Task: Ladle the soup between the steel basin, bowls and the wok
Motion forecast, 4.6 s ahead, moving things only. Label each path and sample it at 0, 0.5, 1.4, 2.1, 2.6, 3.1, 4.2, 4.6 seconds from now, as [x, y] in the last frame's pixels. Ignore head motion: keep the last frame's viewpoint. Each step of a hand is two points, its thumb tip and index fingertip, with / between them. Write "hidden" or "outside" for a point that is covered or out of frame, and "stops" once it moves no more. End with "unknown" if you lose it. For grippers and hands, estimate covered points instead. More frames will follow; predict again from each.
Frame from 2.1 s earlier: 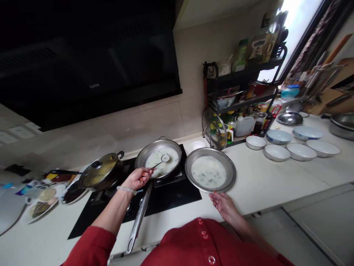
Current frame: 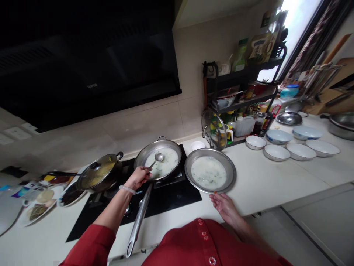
small steel ladle: [155, 163] [159, 165] [158, 165] [161, 164] [188, 169] hidden [156, 168] [158, 166]
left hand: [153, 171]/[152, 169] [151, 173]/[154, 170] [150, 174]/[153, 169] [152, 173]/[155, 168] [177, 178]/[181, 176] unknown

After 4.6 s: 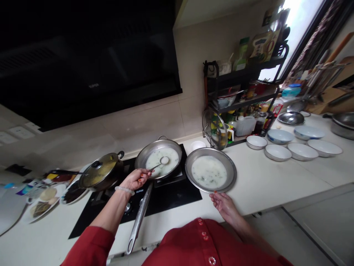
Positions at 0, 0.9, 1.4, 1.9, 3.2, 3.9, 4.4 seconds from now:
small steel ladle: [158, 165] [160, 164] [176, 161] [193, 169] [162, 164] stops
left hand: [149, 173]/[151, 170] [151, 172]/[154, 168] [166, 171]/[169, 168] [184, 186]/[189, 184] [159, 170]/[159, 170] [150, 173]/[153, 168] [151, 173]/[154, 167]

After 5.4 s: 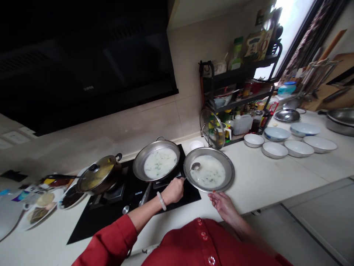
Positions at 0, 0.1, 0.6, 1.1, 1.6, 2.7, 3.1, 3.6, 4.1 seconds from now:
small steel ladle: [190, 171] [191, 170] [173, 160] [149, 168] [154, 165] [168, 162] [187, 171] [176, 160] [153, 166]
left hand: [183, 191]/[184, 187] [182, 190]/[184, 187] [163, 174]/[167, 169] [150, 177]/[147, 177] [146, 174]/[148, 171] [159, 174]/[162, 170] [181, 186]/[181, 186] [171, 174]/[172, 173] [155, 173]/[153, 172]

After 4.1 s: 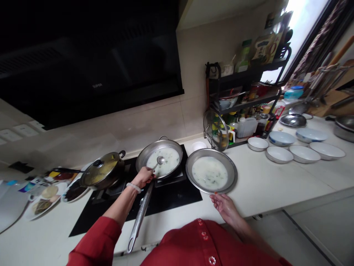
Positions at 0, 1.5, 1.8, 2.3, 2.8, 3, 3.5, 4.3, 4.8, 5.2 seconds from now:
small steel ladle: [157, 165] [165, 162] [186, 167] [194, 169] [163, 160] [155, 165] [159, 165] stops
left hand: [158, 171]/[156, 170] [157, 172]/[160, 167] [179, 177]/[182, 176] [187, 188]/[187, 186] [157, 171]/[159, 168] [154, 173]/[152, 171] [153, 172]/[154, 169] [150, 173]/[153, 168] stops

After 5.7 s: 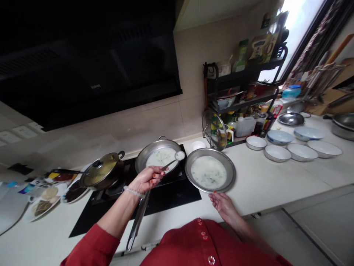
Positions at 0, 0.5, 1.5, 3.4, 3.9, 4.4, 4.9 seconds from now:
small steel ladle: [172, 162] [192, 170] [154, 165] [191, 174] [184, 164] [169, 168] [155, 171]
left hand: [163, 173]/[166, 168] [186, 188]/[187, 186] [155, 172]/[153, 170] [183, 185]/[185, 186] [175, 181]/[179, 183] unknown

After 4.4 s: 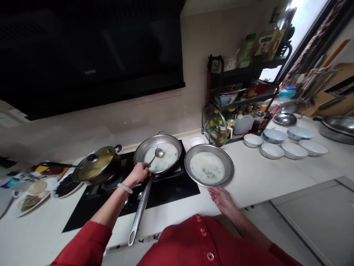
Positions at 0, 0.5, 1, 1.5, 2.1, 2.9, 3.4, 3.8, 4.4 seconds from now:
small steel ladle: [170, 162] [155, 165] [151, 163] [155, 161] [183, 165] [166, 154] [153, 163] [154, 161] [157, 158]

